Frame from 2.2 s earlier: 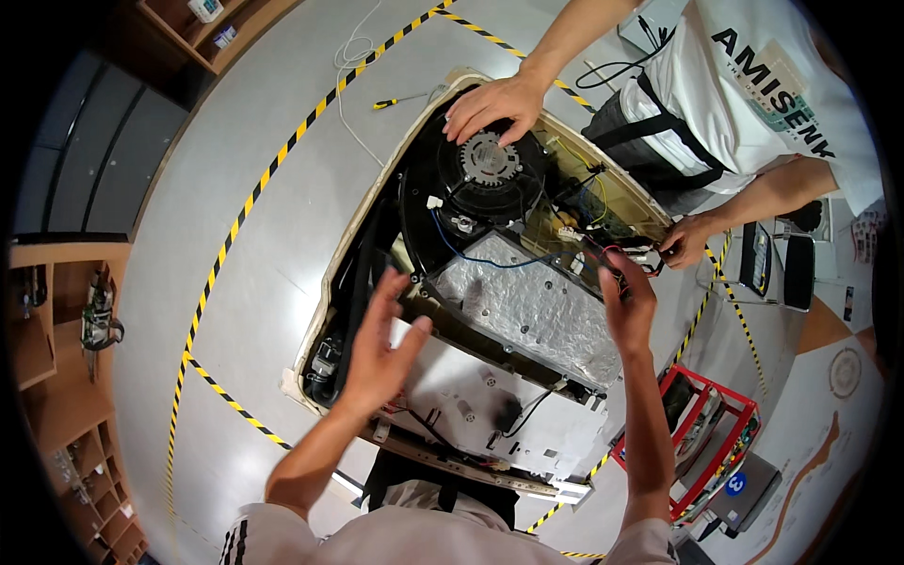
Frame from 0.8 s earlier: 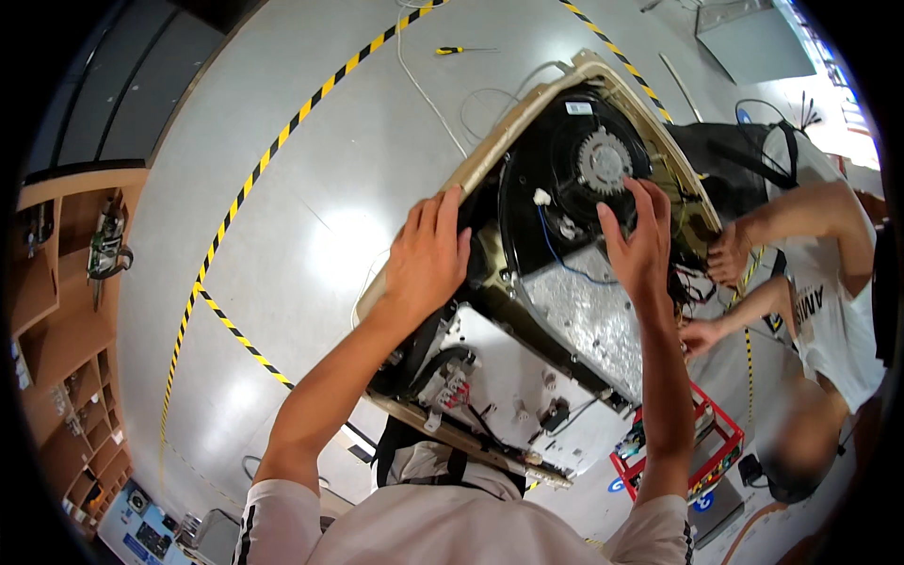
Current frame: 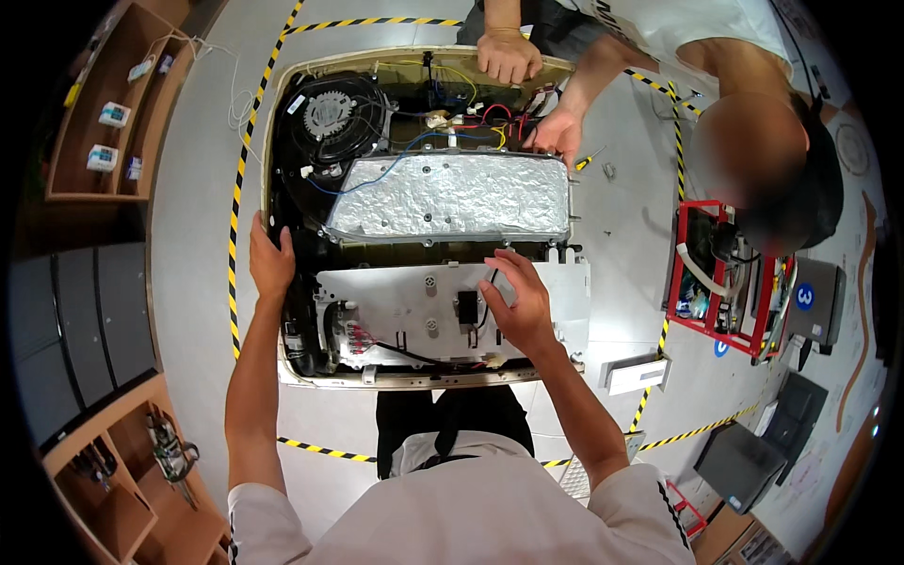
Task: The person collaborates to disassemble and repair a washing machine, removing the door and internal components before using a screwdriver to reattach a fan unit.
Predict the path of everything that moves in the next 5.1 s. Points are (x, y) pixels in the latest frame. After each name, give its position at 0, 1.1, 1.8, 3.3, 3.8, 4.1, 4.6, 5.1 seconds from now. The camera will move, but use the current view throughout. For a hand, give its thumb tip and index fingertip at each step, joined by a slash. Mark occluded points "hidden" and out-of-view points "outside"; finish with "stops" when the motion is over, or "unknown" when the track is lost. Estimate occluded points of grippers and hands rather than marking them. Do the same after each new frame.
left hand: (284, 228)/(258, 212) (312, 258)/(286, 210) (251, 125)/(267, 109) (281, 103)/(294, 96) (300, 87)/(301, 83) (377, 69)/(399, 80) (379, 95)/(398, 108) (387, 91)/(409, 104)
right hand: (486, 285)/(492, 260) (383, 294)/(428, 284) (339, 230)/(326, 227) (337, 226)/(332, 226) (328, 228)/(327, 228) (327, 224)/(327, 222) (323, 219)/(328, 228) (266, 196)/(278, 203)

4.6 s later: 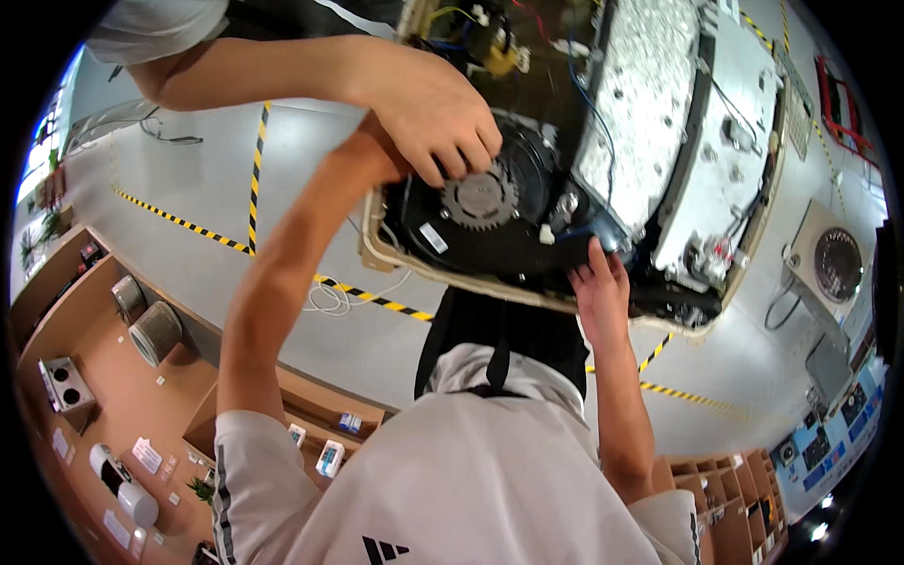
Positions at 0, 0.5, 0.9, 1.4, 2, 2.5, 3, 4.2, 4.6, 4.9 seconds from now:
left hand: (456, 126)/(480, 107) (439, 117)/(463, 93) (405, 218)/(408, 207) (415, 280)/(419, 257) (411, 268)/(410, 251) (413, 269)/(411, 248) (523, 303)/(500, 282) (532, 299)/(528, 312) (654, 276)/(643, 281) (771, 177)/(762, 181)
right hand: (597, 243)/(591, 238) (552, 307)/(561, 294) (518, 320)/(537, 284) (523, 306)/(532, 284) (556, 305)/(561, 291) (667, 314)/(669, 300) (734, 322)/(736, 315) unknown

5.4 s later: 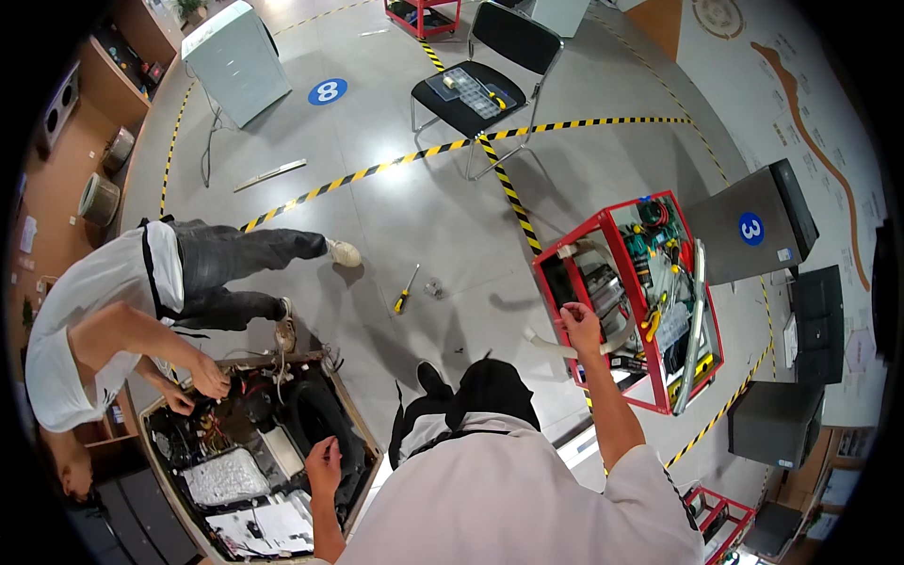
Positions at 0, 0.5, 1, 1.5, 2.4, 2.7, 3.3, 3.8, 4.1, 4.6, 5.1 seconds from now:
long screwdriver with yellow and black handle: (493, 96) (493, 96) (493, 96) (497, 78) (259, 91) (198, 125) (108, 241) (93, 348) (89, 401) (106, 450) (136, 492)
left hand: (334, 444)/(334, 439) (378, 420)/(377, 425) (464, 378)/(466, 389) (455, 326)/(464, 338) (310, 242)/(320, 243) (294, 222)/(302, 220) (212, 243)/(216, 238) (133, 312)/(139, 314) (106, 348)/(111, 354) (110, 437)/(111, 449) (141, 481)/(142, 489)
right hand: (564, 310)/(564, 308) (521, 165)/(526, 166) (506, 114)/(515, 111) (509, 93)/(515, 95) (272, 78)/(275, 80) (204, 117)/(204, 119) (97, 230)/(98, 233) (79, 346)/(82, 352) (74, 403)/(78, 413) (90, 450)/(90, 462) (119, 487)/(121, 505)

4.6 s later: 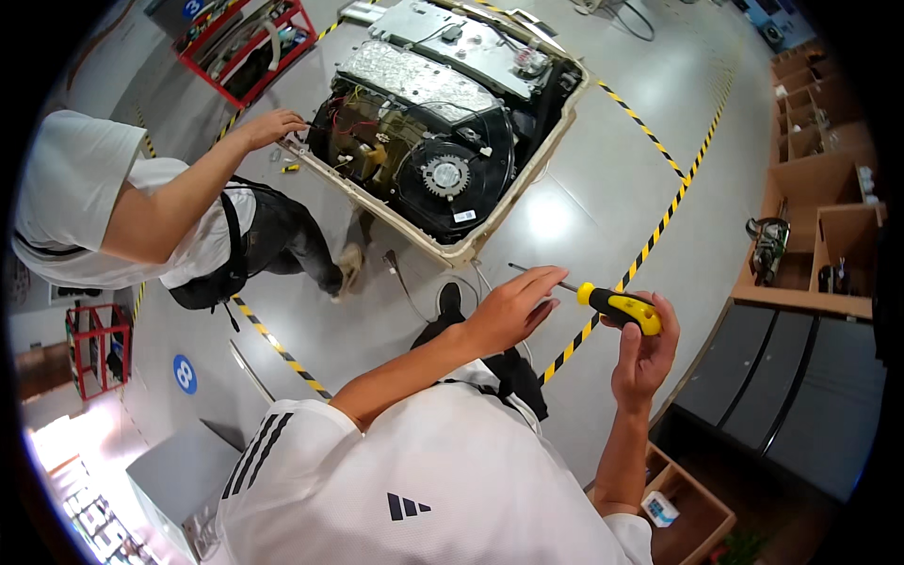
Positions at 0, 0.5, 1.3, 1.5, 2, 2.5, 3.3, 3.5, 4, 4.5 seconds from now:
long screwdriver with yellow and black handle: (588, 294) (605, 178) (570, 151) (558, 154) (537, 170) (491, 223) (483, 234) (478, 236) (465, 233) (470, 231)
left hand: (552, 307)/(565, 273) (570, 193)/(576, 172) (555, 180)/(555, 154) (548, 186)/(546, 158) (533, 208)/(524, 178) (493, 250)/(484, 226) (487, 254)/(475, 234) (484, 258)/(470, 234) (483, 254)/(465, 236) (482, 246)/(466, 235)
right hand: (628, 324)/(651, 294) (622, 198)/(645, 154) (591, 159)/(588, 126) (578, 160)/(570, 128) (573, 182)/(557, 143) (523, 230)/(502, 211) (512, 242)/(488, 234) (505, 249)/(479, 241) (480, 243)/(444, 227) (494, 248)/(459, 227)

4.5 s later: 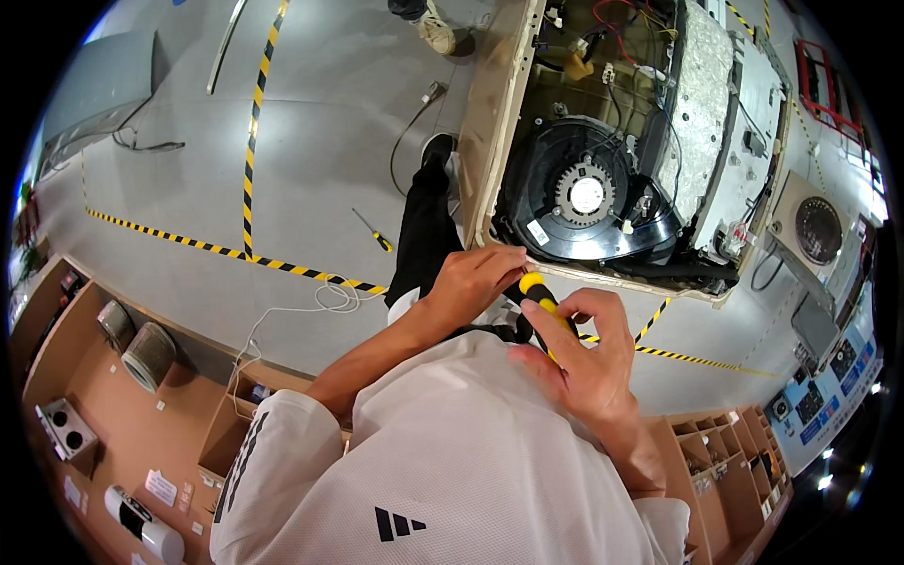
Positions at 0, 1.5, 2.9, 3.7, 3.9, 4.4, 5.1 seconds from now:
long screwdriver with yellow and black handle: (534, 287) (507, 276) (518, 280) (527, 279) (527, 282) (531, 285) (502, 277)
left hand: (515, 271)/(524, 254) (509, 265)/(508, 250) (513, 267)/(513, 254) (515, 267)/(523, 249) (517, 272)/(523, 256) (513, 273)/(521, 259) (502, 272)/(503, 258)
right hand: (524, 353)/(539, 311) (511, 336)/(510, 311) (524, 342)/(525, 320) (529, 344)/(539, 336) (533, 356)/(546, 334) (505, 361)/(531, 317) (498, 343)/(505, 308)

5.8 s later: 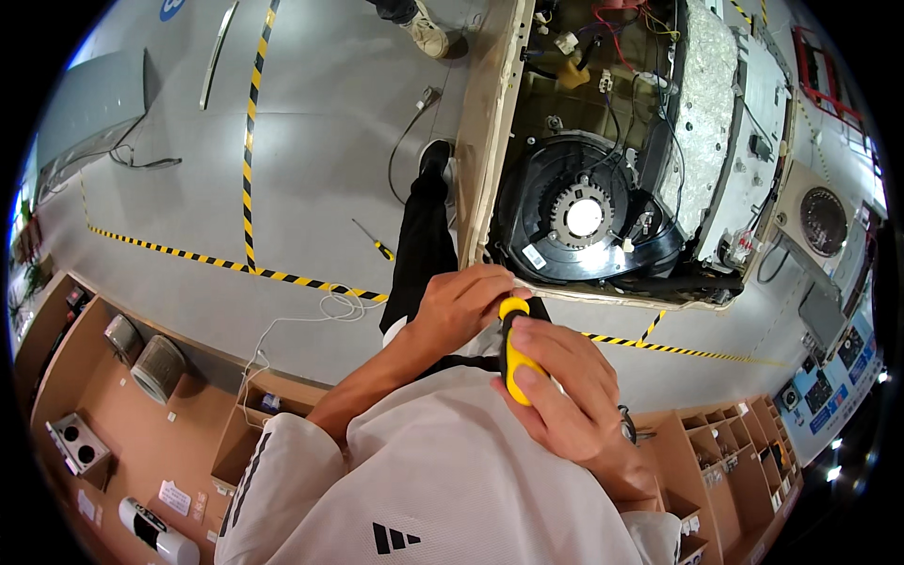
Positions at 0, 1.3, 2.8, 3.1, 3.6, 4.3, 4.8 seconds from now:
long screwdriver with yellow and black handle: (514, 312) (628, 169) (649, 161) (648, 154) (659, 164) (662, 161) (651, 146)
left hand: (523, 295)/(512, 284) (586, 175)/(601, 147) (645, 175)/(651, 136) (641, 178)/(652, 133) (657, 184)/(661, 147) (652, 183)/(664, 147) (639, 171)/(644, 132)
right hand: (503, 378)/(525, 368) (651, 225)/(679, 201) (662, 186)/(650, 124) (668, 179)/(682, 145) (683, 200)/(684, 143) (690, 184)/(698, 164) (676, 187)/(688, 158)

